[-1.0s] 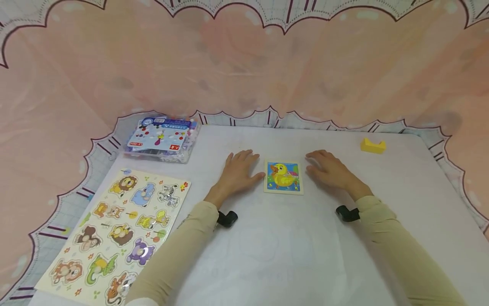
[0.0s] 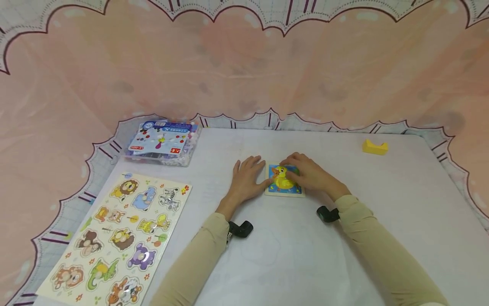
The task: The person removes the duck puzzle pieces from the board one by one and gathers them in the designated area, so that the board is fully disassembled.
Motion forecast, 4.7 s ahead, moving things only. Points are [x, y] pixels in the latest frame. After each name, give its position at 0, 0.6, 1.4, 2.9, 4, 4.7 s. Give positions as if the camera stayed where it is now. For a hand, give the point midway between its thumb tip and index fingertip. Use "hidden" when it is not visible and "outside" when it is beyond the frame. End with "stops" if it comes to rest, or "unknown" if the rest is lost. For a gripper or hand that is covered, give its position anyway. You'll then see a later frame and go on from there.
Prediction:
right hand: [278, 170] [269, 172] [267, 175] [264, 176] [266, 171] [266, 171]

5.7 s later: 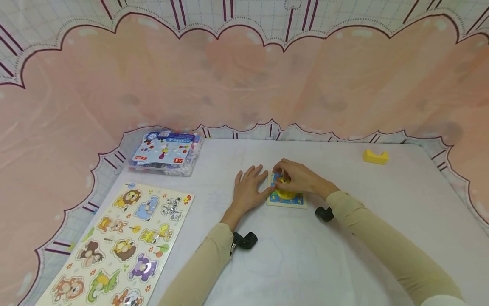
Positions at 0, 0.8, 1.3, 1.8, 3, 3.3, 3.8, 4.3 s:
blue puzzle piece with orange beak: [277, 177] [286, 177] [296, 176] [306, 178] [316, 179] stops
right hand: [269, 179] [278, 178] [287, 178] [299, 180] [308, 179] [308, 175] [297, 179] [277, 182]

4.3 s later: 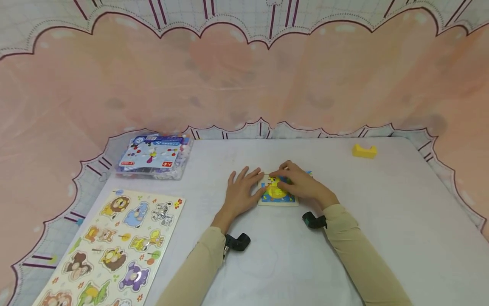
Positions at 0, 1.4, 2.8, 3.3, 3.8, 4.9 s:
yellow duck head puzzle piece: [275, 180] [275, 179] [294, 172] [304, 171] [310, 173] [319, 175]
right hand: [268, 180] [270, 175] [291, 167] [300, 166] [307, 168] [316, 170]

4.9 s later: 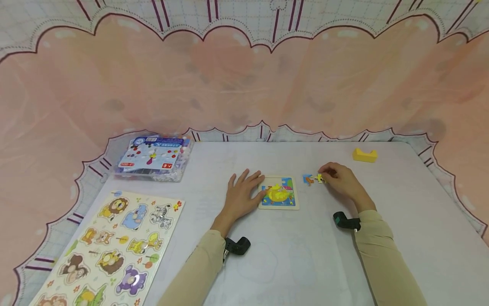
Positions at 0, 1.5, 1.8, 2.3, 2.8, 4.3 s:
left hand: [260, 184] [266, 190] [271, 197] [275, 197] stops
right hand: [317, 173] [302, 174] [289, 179] [282, 184] stops

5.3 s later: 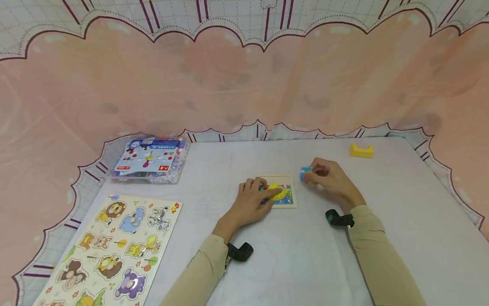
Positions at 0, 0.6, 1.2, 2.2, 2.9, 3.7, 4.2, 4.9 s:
blue puzzle piece with pink patch: [306, 172] [320, 171] [329, 173] [338, 174] stops
left hand: [273, 195] [272, 195] [272, 195] [272, 195] [272, 195] [264, 187] [264, 187] [260, 187]
right hand: [302, 175] [318, 172] [328, 173] [336, 175] [334, 175] [340, 173] [308, 174] [272, 186]

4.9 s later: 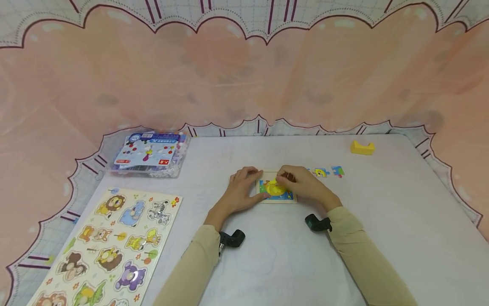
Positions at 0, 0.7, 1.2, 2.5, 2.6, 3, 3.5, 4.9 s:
blue and yellow duck chest puzzle piece: [265, 186] [265, 186] [265, 186] [265, 185] [265, 185] [268, 184] [268, 185] [279, 182]

